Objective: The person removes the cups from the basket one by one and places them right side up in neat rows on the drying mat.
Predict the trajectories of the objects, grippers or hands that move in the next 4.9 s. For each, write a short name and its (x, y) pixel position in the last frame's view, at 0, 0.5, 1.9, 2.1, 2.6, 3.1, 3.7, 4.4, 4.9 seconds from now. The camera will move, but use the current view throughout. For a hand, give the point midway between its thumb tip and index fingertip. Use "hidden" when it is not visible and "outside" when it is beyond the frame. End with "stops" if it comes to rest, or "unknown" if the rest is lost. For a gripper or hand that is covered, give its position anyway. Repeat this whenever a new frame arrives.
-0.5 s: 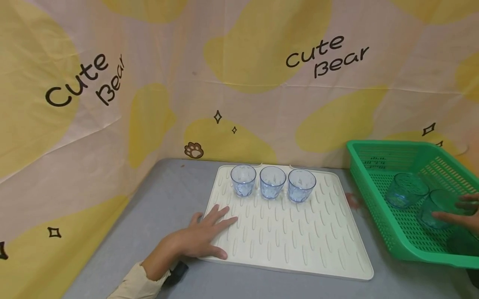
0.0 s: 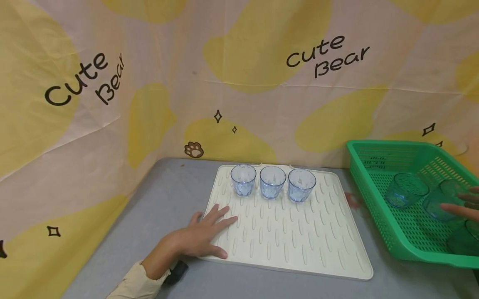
clear blue cup: (445, 200) (439, 197) (402, 191) (402, 191) (401, 191) (396, 192) (370, 199) (306, 203) (271, 206)
right hand: (446, 209) (444, 184) (401, 184) (402, 185) (400, 186) (395, 187) (367, 197) (300, 200) (265, 203)

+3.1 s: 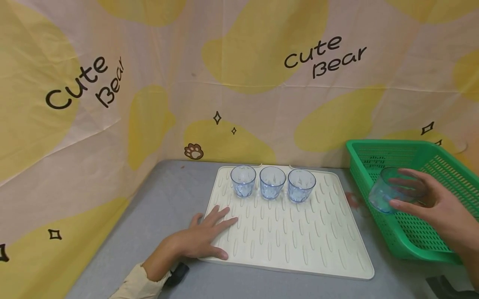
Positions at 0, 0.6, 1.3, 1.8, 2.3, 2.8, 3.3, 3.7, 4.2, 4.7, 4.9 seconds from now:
clear blue cup: (395, 190) (370, 198) (306, 203) (271, 206) (252, 205) (247, 208) stops
right hand: (394, 186) (367, 196) (300, 200) (265, 204) (247, 203) (242, 207) (242, 207) (241, 208) (250, 204) (316, 187) (354, 182)

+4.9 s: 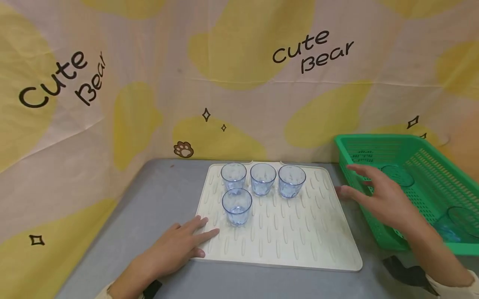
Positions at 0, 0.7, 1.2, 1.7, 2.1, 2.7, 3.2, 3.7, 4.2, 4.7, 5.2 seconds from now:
clear blue cup: (396, 178) (391, 182) (388, 182) (392, 185) (382, 186) (377, 188) (382, 191) (387, 194) (390, 194) (394, 190) (397, 190)
right hand: (342, 177) (391, 186) (389, 189) (398, 178) (389, 189) (380, 189) (378, 191) (380, 195) (385, 190) (390, 183) (392, 181)

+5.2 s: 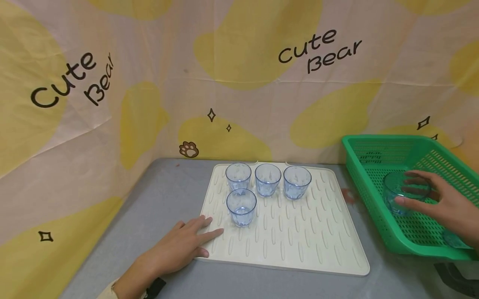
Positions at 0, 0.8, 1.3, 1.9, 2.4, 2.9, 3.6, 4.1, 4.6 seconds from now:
clear blue cup: (406, 193) (408, 184) (394, 188) (376, 193) (367, 196) (334, 202) (285, 204) (276, 211) (275, 211)
right hand: (400, 184) (404, 181) (390, 186) (372, 191) (363, 194) (328, 201) (280, 203) (271, 208) (271, 207)

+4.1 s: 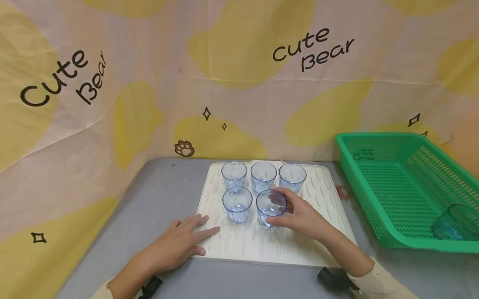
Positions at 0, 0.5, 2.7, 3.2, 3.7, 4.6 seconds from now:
clear blue cup: (456, 223) (456, 223) hidden hidden (437, 220) hidden

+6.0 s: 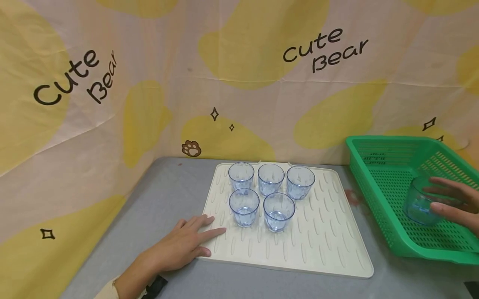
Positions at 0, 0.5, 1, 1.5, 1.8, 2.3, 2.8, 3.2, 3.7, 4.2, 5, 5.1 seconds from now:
clear blue cup: (429, 201) (427, 196) (430, 194) (427, 194) (427, 193) (424, 193) (412, 196) (399, 200) (373, 198) (336, 207) (317, 215) (316, 215)
right hand: (429, 189) (430, 185) (433, 183) (431, 184) (430, 184) (425, 186) (414, 190) (399, 195) (369, 195) (331, 203) (312, 210) (311, 210)

